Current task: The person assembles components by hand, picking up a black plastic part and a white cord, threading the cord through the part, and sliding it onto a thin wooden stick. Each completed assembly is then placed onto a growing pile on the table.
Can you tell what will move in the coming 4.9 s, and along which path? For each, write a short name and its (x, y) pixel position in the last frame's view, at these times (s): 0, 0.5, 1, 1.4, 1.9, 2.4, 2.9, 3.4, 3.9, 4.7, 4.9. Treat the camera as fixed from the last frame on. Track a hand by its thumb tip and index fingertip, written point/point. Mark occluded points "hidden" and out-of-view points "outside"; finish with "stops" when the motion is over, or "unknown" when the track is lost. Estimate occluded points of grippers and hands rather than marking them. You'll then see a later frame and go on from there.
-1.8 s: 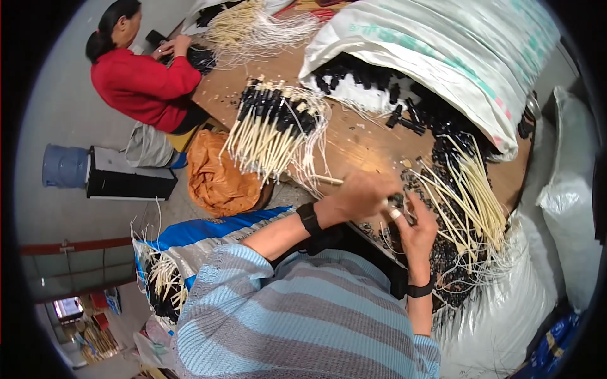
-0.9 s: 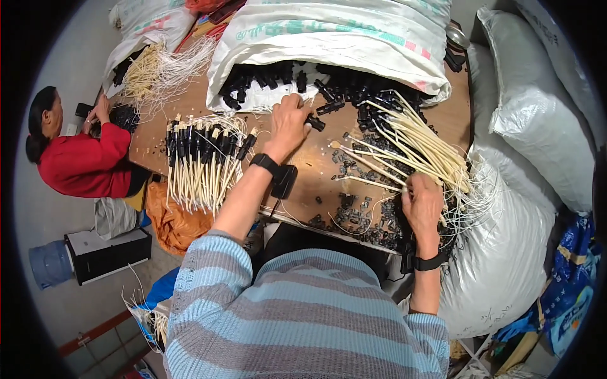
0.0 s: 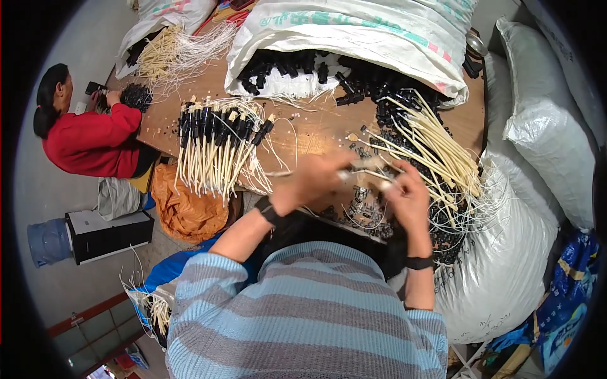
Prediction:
black plastic tube part: (347, 168) (347, 170) (349, 182) (347, 183) (358, 193) (376, 179) (368, 186) (356, 176) (376, 194) (343, 171) hidden
thin stick with white cord: (365, 164) (366, 160) (337, 181) (330, 180) (334, 190) (327, 170) (326, 159) (339, 164) (363, 191) (288, 183) hidden
left hand: (343, 176)/(355, 159) (345, 179)/(353, 170) (339, 188)/(355, 175) (343, 190)/(361, 178) (349, 159)/(356, 150) (365, 173)/(378, 166) (362, 183)/(370, 173) (354, 177)/(358, 175) (362, 202)/(389, 183) (333, 176)/(340, 164) (262, 133)/(255, 119)
right hand: (390, 185)/(395, 185) (362, 193)/(361, 183) (365, 189)/(365, 181) (360, 193)/(360, 184) (368, 195)/(368, 187) (380, 187)/(376, 183) (374, 190)/(376, 179) (367, 193)/(371, 183) (385, 195)/(383, 187) (370, 179)/(374, 165) (351, 196)/(352, 179)

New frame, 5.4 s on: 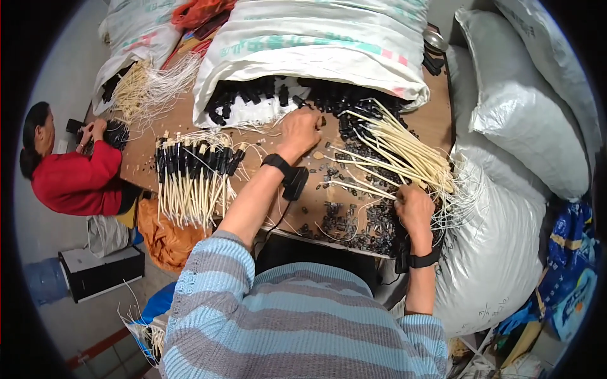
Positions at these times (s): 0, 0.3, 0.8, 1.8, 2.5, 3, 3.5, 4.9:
black plastic tube part: (318, 121) (301, 153) (305, 171) (318, 185) (327, 202) (328, 208) (342, 203) (326, 199)
thin stick with white cord: (372, 171) (357, 169) (332, 185) (333, 176) (279, 196) (277, 205) (314, 201) (276, 195)
left hand: (316, 132)/(314, 124) (301, 160)/(309, 147) (301, 178)/(312, 167) (316, 196)/(321, 183) (312, 204)/(331, 189) (316, 203)/(323, 202) (309, 170)/(316, 161) (321, 202)/(329, 192)
right hand: (399, 199)/(402, 194) (380, 193)/(379, 186) (360, 206)/(352, 192) (334, 207)/(336, 200) (337, 203)/(334, 196) (333, 208)/(330, 200) (353, 202)/(352, 199) (334, 201)/(339, 196)

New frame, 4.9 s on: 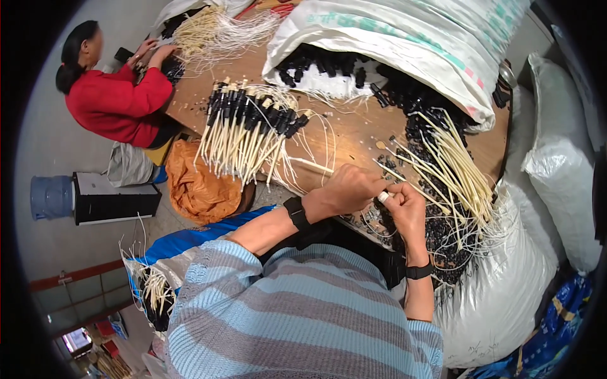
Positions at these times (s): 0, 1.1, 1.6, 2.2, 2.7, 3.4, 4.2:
black plastic tube part: (379, 95) (371, 125) (359, 145) (356, 152) (370, 173) (377, 184) (384, 197)
thin stick with white cord: hidden (412, 160) (393, 174) (375, 148) (381, 171) (359, 178) (364, 190)
left hand: (369, 191)/(381, 184) (364, 129)/(374, 117) (355, 150)/(371, 146) (358, 162)/(360, 157) (362, 176)/(378, 169) (372, 190)/(388, 182) (375, 174)/(388, 168)
right hand: (382, 194)/(387, 191) (425, 194)/(427, 191) (411, 205)/(411, 200) (416, 199)/(412, 195) (391, 193)/(390, 184) (385, 197)/(385, 187) (396, 196)/(393, 196)

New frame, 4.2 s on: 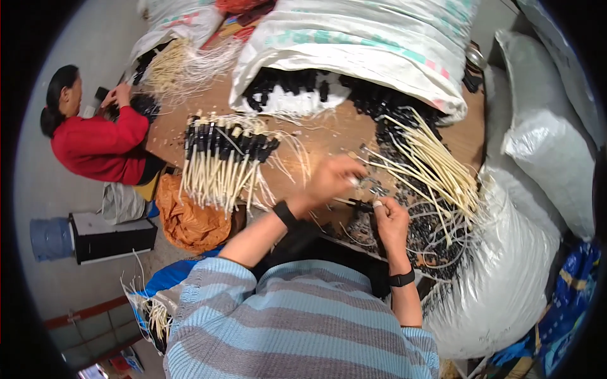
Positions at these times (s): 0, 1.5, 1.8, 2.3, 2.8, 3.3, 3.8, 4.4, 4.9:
black plastic tube part: (363, 206) (366, 203) (362, 195) (335, 185) (196, 127) hidden hidden hidden hidden
thin stick with white cord: (343, 201) (341, 195) (354, 194) (312, 181) (197, 156) hidden hidden hidden hidden
left hand: (351, 184)/(363, 176) (354, 208)/(373, 197) (351, 199)/(365, 187) (330, 188)/(336, 181) (198, 135)/(192, 126) (257, 128)/(258, 108) (332, 99)/(317, 79) (342, 160)/(355, 152) (301, 174)/(305, 167)
right hand: (376, 203)/(373, 203) (385, 213)/(386, 196) (377, 214)/(371, 194) (344, 194)/(350, 183) (296, 201)/(292, 188) (365, 120)/(367, 106) (393, 106)/(403, 96) (429, 188)/(432, 181) (432, 194)/(434, 188)

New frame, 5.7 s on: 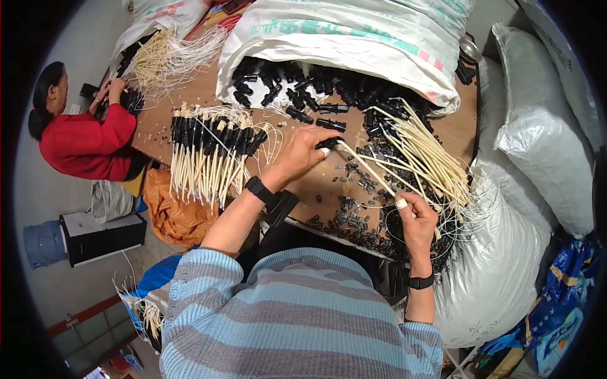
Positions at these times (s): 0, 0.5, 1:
black plastic tube part: (328, 143) (333, 167) (337, 173)
thin stick with white cord: (369, 171) (300, 173) (350, 166)
left hand: (329, 147)/(336, 135) (337, 170)/(344, 160) (334, 183)/(340, 174)
right hand: (398, 200)/(399, 196) (390, 190)/(393, 188) (348, 197)/(349, 186)

